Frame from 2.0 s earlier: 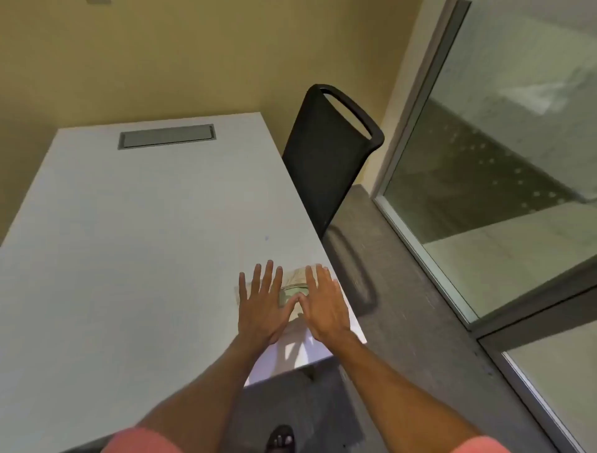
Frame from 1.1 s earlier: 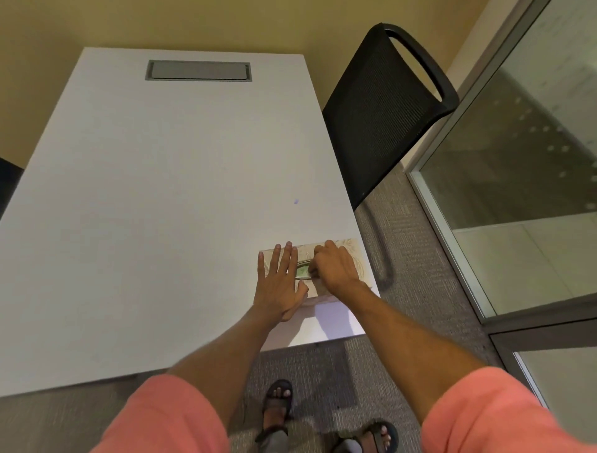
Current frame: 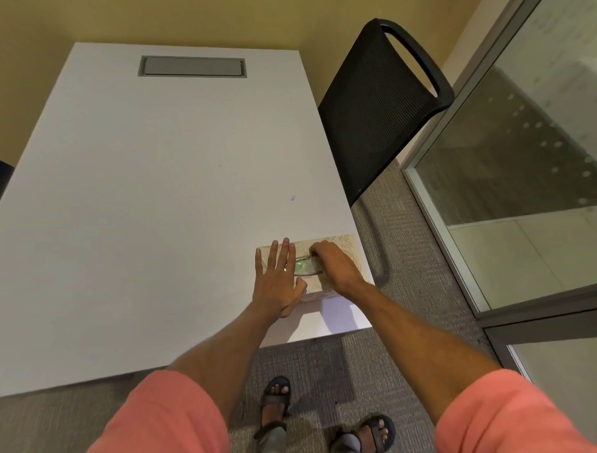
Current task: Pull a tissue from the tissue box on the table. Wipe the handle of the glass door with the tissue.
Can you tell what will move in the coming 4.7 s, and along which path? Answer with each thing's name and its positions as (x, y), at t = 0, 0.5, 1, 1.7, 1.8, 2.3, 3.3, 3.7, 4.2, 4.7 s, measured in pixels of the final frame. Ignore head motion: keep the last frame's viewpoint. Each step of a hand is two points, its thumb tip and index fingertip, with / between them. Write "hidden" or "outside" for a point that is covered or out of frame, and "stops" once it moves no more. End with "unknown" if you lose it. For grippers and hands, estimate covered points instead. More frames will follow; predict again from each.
white paper tissue: hidden (321, 235) (400, 224) outside outside outside outside outside outside outside
left hand: (302, 275)/(290, 242) (306, 263)/(293, 238) (402, 221)/(400, 217) outside outside outside outside outside outside outside
right hand: (316, 254)/(315, 262) (335, 223)/(332, 225) (425, 211)/(422, 208) outside outside outside outside outside outside outside

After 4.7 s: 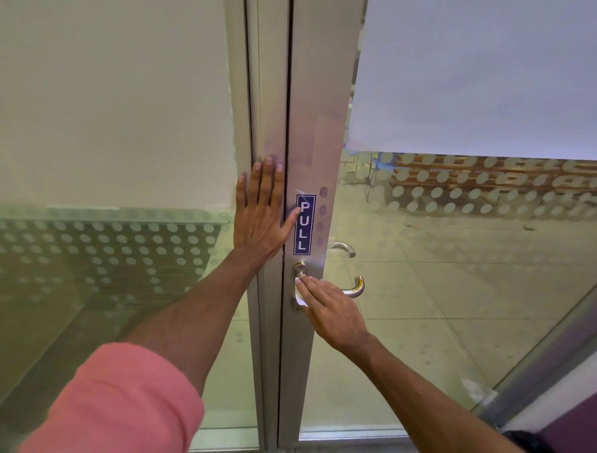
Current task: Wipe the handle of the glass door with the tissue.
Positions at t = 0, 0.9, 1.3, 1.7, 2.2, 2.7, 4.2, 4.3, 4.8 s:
white paper tissue: (300, 293) (348, 288) (347, 284) (322, 292) (307, 289) (330, 293) (308, 300) (301, 297) (305, 291)
right hand: (303, 311)/(299, 279) (352, 291)/(349, 273) (350, 289)/(347, 274) (308, 302)/(313, 282) (303, 309)/(301, 279) (322, 308)/(322, 282) (327, 297)/(315, 282) (323, 297)/(310, 280) (317, 298)/(305, 283)

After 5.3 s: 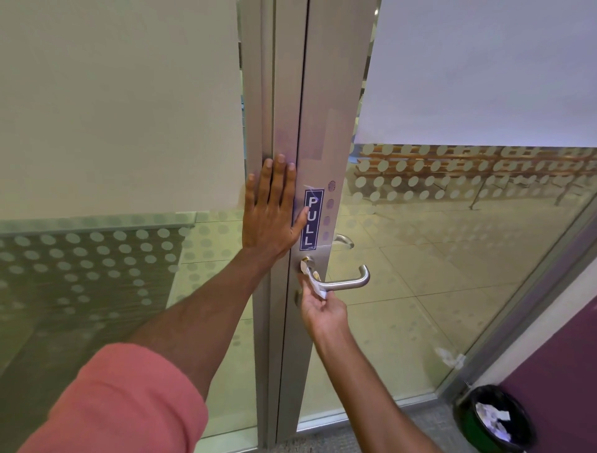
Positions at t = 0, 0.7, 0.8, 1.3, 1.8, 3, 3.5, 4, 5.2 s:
white paper tissue: (313, 280) (340, 291) (355, 290) (394, 270) (321, 284) (352, 280) (356, 279) (357, 280) (313, 257)
right hand: (322, 290)/(309, 277) (357, 290)/(345, 272) (368, 287)/(359, 271) (399, 266)/(386, 257) (314, 295)/(320, 273) (363, 292)/(343, 272) (379, 295)/(348, 269) (379, 297)/(351, 292) (318, 268)/(318, 254)

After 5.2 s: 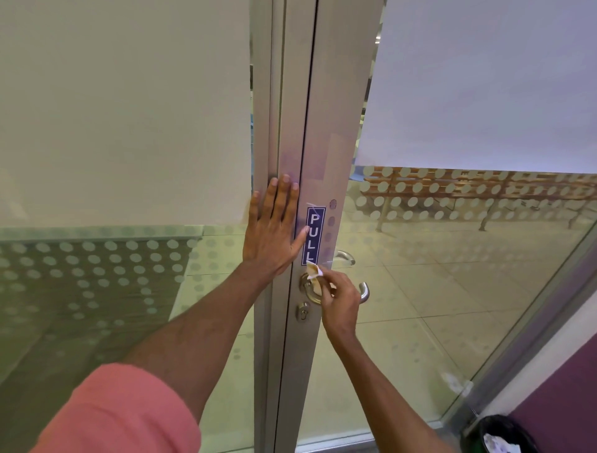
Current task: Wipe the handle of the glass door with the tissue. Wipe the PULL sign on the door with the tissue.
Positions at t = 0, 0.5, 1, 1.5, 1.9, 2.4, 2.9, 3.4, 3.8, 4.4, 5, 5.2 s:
white paper tissue: (313, 272) (303, 275) (303, 273) (305, 273) (303, 274) (308, 273) (304, 281) (311, 282) (314, 292) (319, 306) (302, 378) (300, 394)
left hand: (309, 224)/(289, 180) (309, 224)/(289, 180) (309, 225)/(289, 180) (309, 224)/(287, 180) (309, 224)/(287, 180) (308, 224)/(287, 180) (310, 224)/(289, 180) (309, 225)/(290, 179) (307, 224)/(290, 180) (307, 225)/(287, 182) (302, 387)/(302, 379) (289, 383)/(293, 381)
right hand: (318, 283)/(318, 269) (310, 286)/(303, 280) (302, 282)/(296, 281) (305, 283)/(302, 273) (315, 291)/(304, 273) (308, 283)/(305, 271) (306, 295)/(301, 292) (305, 300)/(306, 284) (313, 335)/(311, 313) (318, 341)/(313, 324) (302, 386)/(300, 380) (306, 382)/(301, 374)

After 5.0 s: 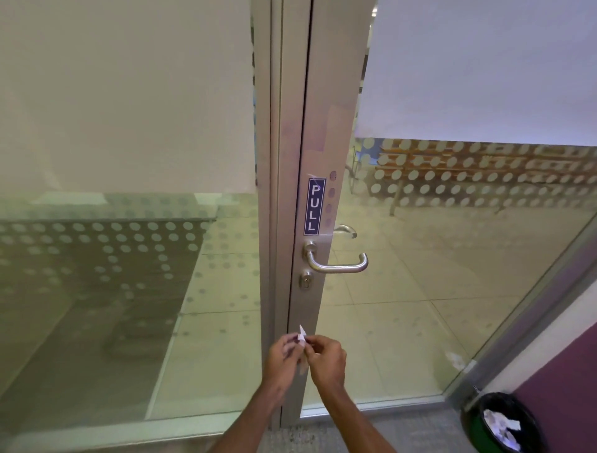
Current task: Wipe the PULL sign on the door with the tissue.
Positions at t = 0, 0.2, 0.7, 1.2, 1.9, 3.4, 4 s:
white paper tissue: (302, 337) (300, 350) (307, 342) (308, 320) (346, 214) (323, 179) (321, 196)
left hand: (302, 345)/(303, 338) (290, 340)/(294, 339) (293, 334)/(291, 339) (293, 313)/(290, 320) (294, 196)/(282, 161) (299, 178)/(290, 144) (299, 177)/(291, 144)
right hand: (303, 344)/(301, 339) (306, 340)/(302, 333) (311, 330)/(309, 332) (310, 316)/(302, 308) (342, 218)/(349, 194) (320, 203)/(322, 169) (319, 217)/(317, 187)

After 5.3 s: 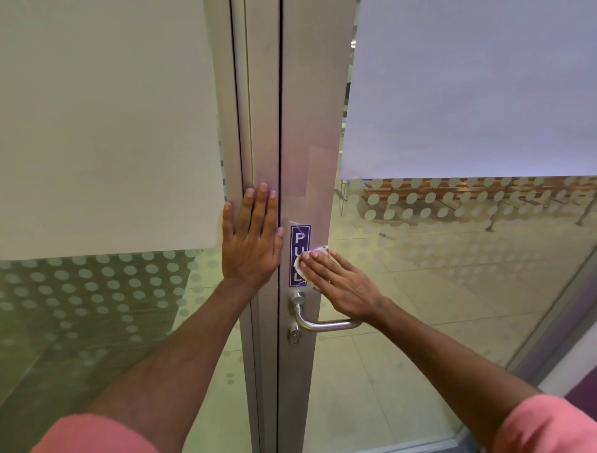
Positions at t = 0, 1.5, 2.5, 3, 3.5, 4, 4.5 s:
white paper tissue: (311, 262) (306, 287) (306, 203) (310, 241) (309, 203) (318, 184) (315, 185)
right hand: (319, 282)/(303, 259) (331, 293)/(301, 287) (319, 223)/(304, 200) (315, 259)/(308, 229) (300, 226)/(304, 199) (310, 215)/(317, 185) (310, 209)/(312, 180)

